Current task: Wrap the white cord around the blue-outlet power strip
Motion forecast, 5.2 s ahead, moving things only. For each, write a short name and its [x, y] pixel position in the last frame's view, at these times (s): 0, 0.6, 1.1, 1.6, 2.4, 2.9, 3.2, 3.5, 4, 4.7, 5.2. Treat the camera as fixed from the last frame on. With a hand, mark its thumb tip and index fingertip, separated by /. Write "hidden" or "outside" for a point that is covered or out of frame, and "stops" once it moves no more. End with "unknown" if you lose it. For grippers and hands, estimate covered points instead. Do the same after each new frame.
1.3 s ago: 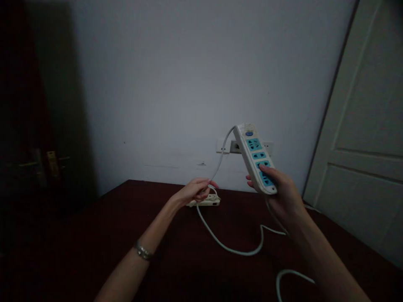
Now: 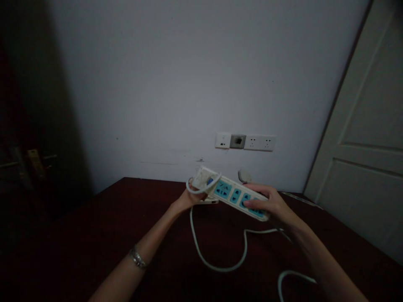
white power strip with blue outlets and cord: [232, 195] [267, 170] [245, 178] [231, 233] [231, 207] [234, 200] [235, 198] [240, 189] [238, 192] [235, 187] [235, 186]
left hand: [212, 190]/[211, 194] [223, 205]/[219, 207] [182, 174]/[178, 184] [168, 157]/[169, 164] [203, 197]/[208, 182] [192, 166]/[199, 162] [202, 174]/[209, 169] [198, 167]/[208, 168] [205, 182]/[210, 175] [202, 186]/[212, 187] [209, 180]/[210, 186]
right hand: [244, 203]/[237, 196] [271, 177]/[274, 175] [253, 187]/[252, 180] [249, 240]/[239, 229] [245, 215]/[234, 211] [245, 205]/[236, 203] [245, 203]/[239, 200] [249, 195]/[245, 188] [248, 197]/[243, 190] [245, 197]/[242, 186] [245, 192]/[241, 186]

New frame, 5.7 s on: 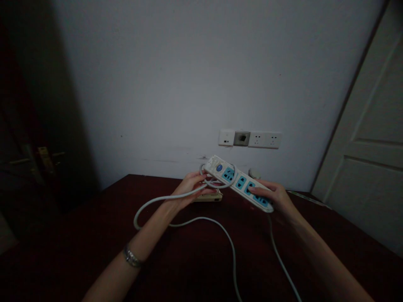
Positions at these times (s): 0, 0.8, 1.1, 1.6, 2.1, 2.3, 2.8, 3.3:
white power strip with blue outlets and cord: [238, 182] [248, 174] [241, 180] [240, 189] [231, 229] [228, 212] [231, 193] [219, 214]
left hand: [210, 177]/[213, 176] [215, 212]/[224, 217] [212, 206]/[222, 203] [204, 178]/[209, 167] [197, 166]/[194, 175] [205, 179]/[200, 188] [205, 179]/[207, 180] [206, 178]/[211, 175]
right hand: [248, 189]/[242, 184] [255, 180]/[255, 179] [249, 185]/[249, 182] [246, 192]/[244, 185] [247, 233]/[239, 222] [246, 218]/[237, 203] [244, 200]/[239, 191] [235, 220]/[227, 209]

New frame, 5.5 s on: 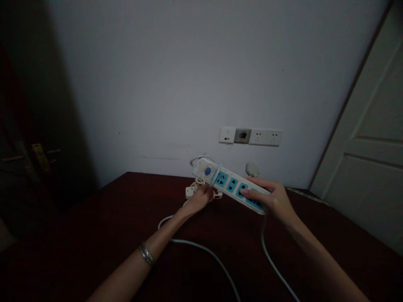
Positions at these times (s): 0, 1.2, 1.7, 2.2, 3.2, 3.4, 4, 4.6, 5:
white power strip with blue outlets and cord: [229, 185] [237, 222] [238, 214] [224, 202] [274, 163] [251, 180] [253, 174] [273, 162] [277, 163]
left hand: [217, 188]/[214, 193] [214, 197]/[217, 195] [215, 200]/[216, 202] [230, 214]/[230, 209] [241, 217]/[233, 188] [242, 205]/[236, 190] [228, 196]/[229, 203] [221, 228]/[221, 226] [210, 223]/[205, 220]
right hand: [241, 190]/[239, 182] [250, 227]/[247, 221] [255, 218]/[243, 207] [241, 208]/[231, 200] [295, 176]/[282, 176] [278, 192]/[258, 193] [277, 183]/[260, 184] [295, 174]/[286, 172] [290, 172]/[284, 168]

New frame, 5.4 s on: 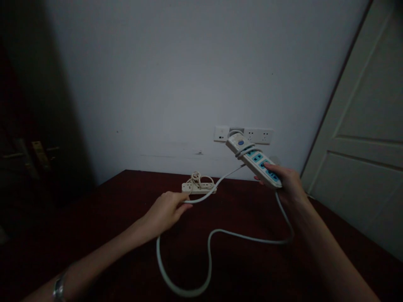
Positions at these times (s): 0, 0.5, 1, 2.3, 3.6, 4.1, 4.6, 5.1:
white power strip with blue outlets and cord: [253, 159] [244, 167] [225, 196] [211, 197] [219, 237] [219, 192] [227, 183] [230, 181]
left hand: [191, 204]/[189, 208] [189, 203]/[187, 220] [180, 188]/[175, 196] [206, 201]/[206, 214] [200, 189]/[200, 188] unknown
right hand: [262, 166]/[261, 167] [251, 171]/[253, 169] [232, 197]/[233, 198] [228, 200]/[221, 195] [235, 237]/[240, 231] [232, 196]/[226, 189] [234, 185]/[234, 183] [236, 186]/[239, 180]

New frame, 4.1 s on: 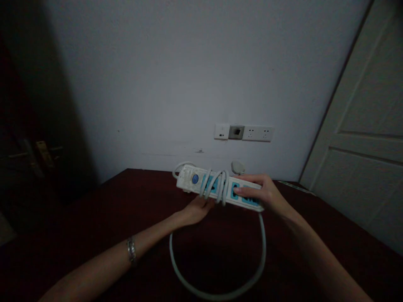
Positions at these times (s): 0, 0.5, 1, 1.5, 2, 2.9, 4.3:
white power strip with blue outlets and cord: [220, 188] [228, 179] [231, 178] [225, 185] [214, 228] [210, 214] [224, 182]
right hand: [233, 191]/[226, 185] [235, 181]/[235, 180] [237, 183]/[240, 177] [231, 188]/[233, 186] [229, 231]/[235, 226] [224, 215]/[217, 200] [239, 183]/[231, 174]

